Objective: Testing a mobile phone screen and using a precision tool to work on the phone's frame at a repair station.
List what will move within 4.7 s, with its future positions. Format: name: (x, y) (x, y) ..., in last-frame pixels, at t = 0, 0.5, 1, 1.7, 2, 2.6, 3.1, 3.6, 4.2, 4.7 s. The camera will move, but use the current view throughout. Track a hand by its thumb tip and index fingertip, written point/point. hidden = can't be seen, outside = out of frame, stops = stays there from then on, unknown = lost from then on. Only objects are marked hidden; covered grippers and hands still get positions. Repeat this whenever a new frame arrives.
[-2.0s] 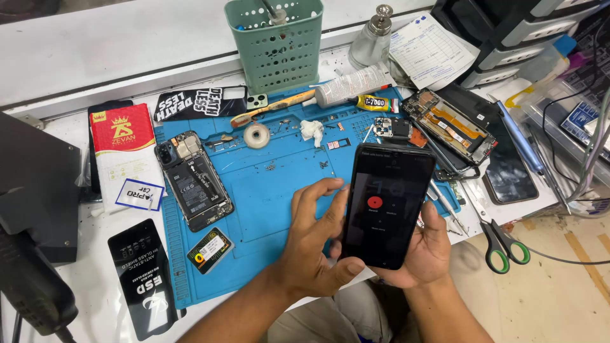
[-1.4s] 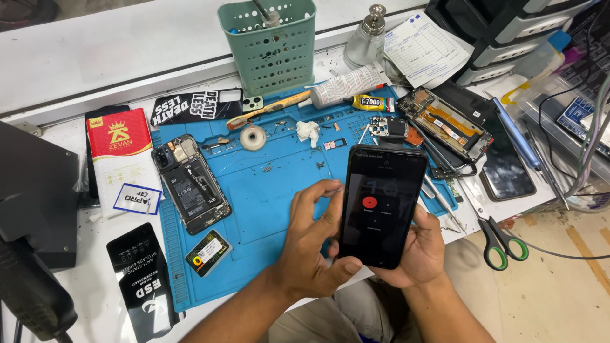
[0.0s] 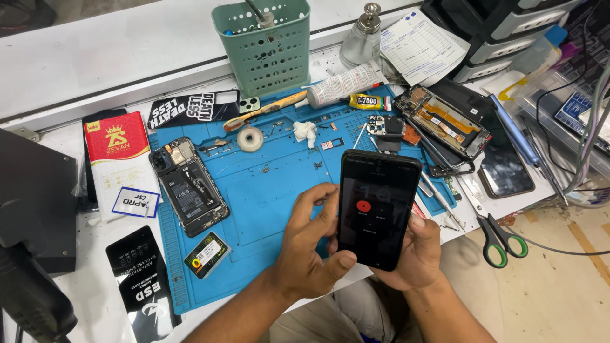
left hand: (351, 256)/(343, 186) (364, 257)/(328, 182) (357, 253)/(335, 180) (355, 255)/(336, 183) (352, 257)/(338, 183) (360, 245)/(338, 179) (356, 249)/(338, 180) stops
right hand: (413, 216)/(356, 202) (402, 218)/(352, 208) (405, 215)/(349, 203) (408, 210)/(356, 202) (407, 207)/(348, 206) (413, 201)/(366, 200) (408, 202)/(359, 197) (409, 208)/(357, 198) (409, 205)/(359, 196) (409, 203)/(353, 197)

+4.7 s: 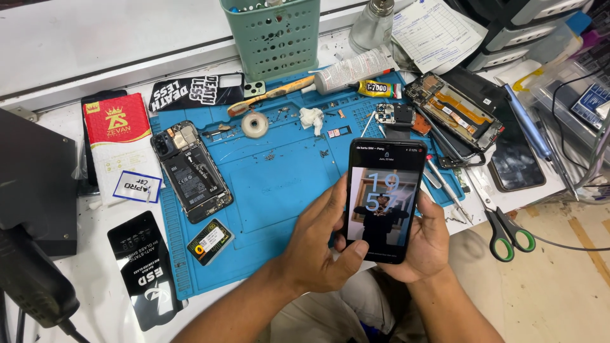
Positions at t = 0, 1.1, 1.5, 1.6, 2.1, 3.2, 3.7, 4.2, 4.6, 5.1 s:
black smartphone with no back cover: (382, 200) (369, 202) (363, 203) (362, 204) (361, 202) (352, 204) stops
left hand: (365, 241)/(352, 169) (389, 259)/(352, 170) (388, 249)/(345, 176) (389, 249)/(349, 183) (389, 247)/(348, 181) (370, 243)/(346, 196) (372, 246)/(347, 190) (374, 246)/(343, 187) (371, 246)/(349, 191) (375, 245)/(339, 178)
right hand: (421, 195)/(362, 187) (405, 210)/(369, 193) (395, 213)/(356, 203) (395, 213)/(352, 205) (392, 215)/(353, 206) (380, 218)/(355, 235) (379, 224)/(348, 222) (379, 222)/(342, 210) (378, 221)/(348, 221) (379, 221)/(344, 213)

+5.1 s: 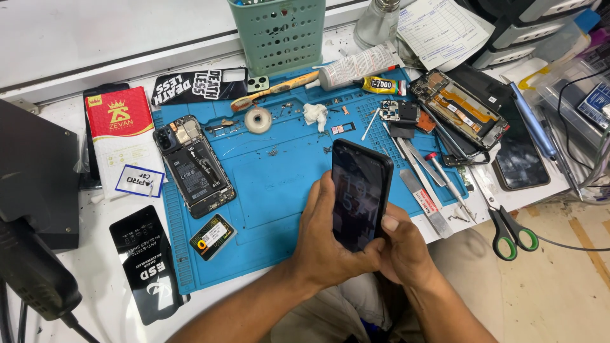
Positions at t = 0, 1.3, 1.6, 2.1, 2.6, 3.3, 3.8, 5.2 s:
black smartphone with no back cover: (361, 199) (330, 195) (335, 198) (329, 194) (325, 190) (324, 181) (326, 182) (329, 186)
left hand: (380, 240)/(344, 174) (333, 209)/(350, 171) (339, 210)/(351, 168) (321, 210)/(355, 170) (306, 185)/(357, 171) (295, 171)/(359, 162) (302, 169)/(359, 164) (308, 178)/(352, 161)
right hand: (384, 217)/(349, 209) (335, 252)/(340, 193) (337, 257)/(344, 197) (396, 292)/(371, 248) (420, 296)/(373, 275) unknown

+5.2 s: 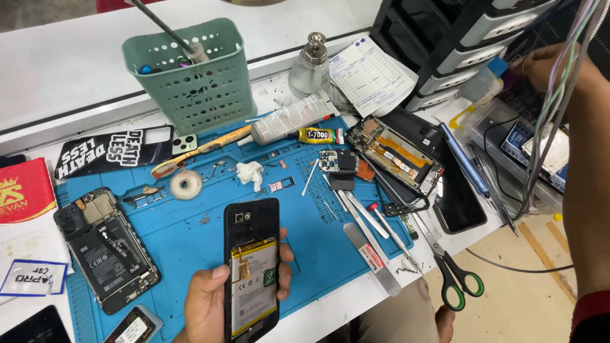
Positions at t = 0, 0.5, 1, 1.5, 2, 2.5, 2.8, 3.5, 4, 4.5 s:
black smartphone with no back cover: (253, 270) (251, 267) (236, 258) (254, 263) (254, 263) (253, 273) (254, 277) (248, 270) (257, 267) (253, 275)
left hand: (224, 268)/(282, 232) (220, 268)/(280, 227) (240, 276)/(230, 213) (276, 300)/(219, 225) (276, 305)/(219, 229) (268, 313)/(222, 231) (265, 318)/(222, 231) (275, 297)/(223, 234) (292, 286)/(233, 234) (289, 300)/(229, 238)

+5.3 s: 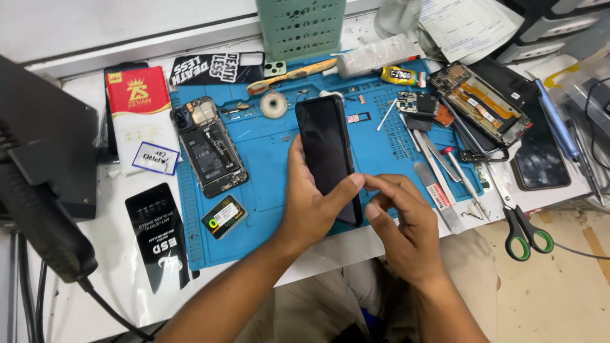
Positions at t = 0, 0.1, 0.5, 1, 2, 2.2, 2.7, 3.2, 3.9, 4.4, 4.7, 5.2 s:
black smartphone with no back cover: (329, 157) (320, 152) (331, 148) (345, 154) (344, 152) (345, 153) (347, 155) (350, 166) (364, 171) (370, 173) (362, 169) (358, 163)
left hand: (364, 179)/(311, 123) (353, 176)/(298, 127) (342, 180)/(305, 125) (340, 193)/(312, 126) (336, 188)/(311, 122) (337, 187)/(312, 121) (347, 190)/(316, 125) (373, 206)/(325, 132) (381, 221)/(347, 140) (381, 224)/(347, 138) (378, 218)/(344, 135) (364, 208)/(324, 130)
right hand: (366, 207)/(364, 175) (350, 228)/(357, 181) (345, 211)/(358, 172) (359, 198)/(362, 181) (364, 213)/(363, 174) (362, 213)/(362, 175) (365, 215)/(366, 188) (389, 194)/(370, 227) (391, 196)/(401, 228) (392, 200)/(396, 231) (386, 198)/(392, 230) (395, 193)/(370, 208)

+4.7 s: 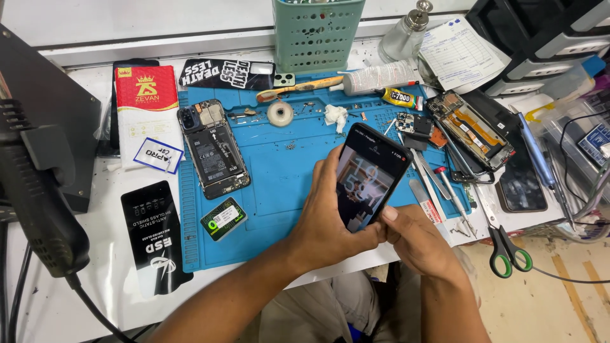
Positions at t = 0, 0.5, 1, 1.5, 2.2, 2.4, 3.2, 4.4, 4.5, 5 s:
black smartphone with no back cover: (368, 179) (364, 174) (377, 193) (378, 179) (332, 161) (333, 162) (334, 166) stops
left hand: (385, 224)/(356, 146) (369, 216)/(336, 139) (351, 185)/(382, 167) (341, 175)/(341, 139) (345, 173)/(333, 142) (348, 176)/(334, 139) (352, 180)/(336, 145) stops
right hand: (387, 210)/(390, 240) (396, 205)/(370, 219) (437, 201)/(432, 172) (438, 211)/(449, 193) (369, 224)/(368, 203) (375, 219)/(366, 208) (363, 218)/(364, 201) (361, 218)/(368, 192) stops

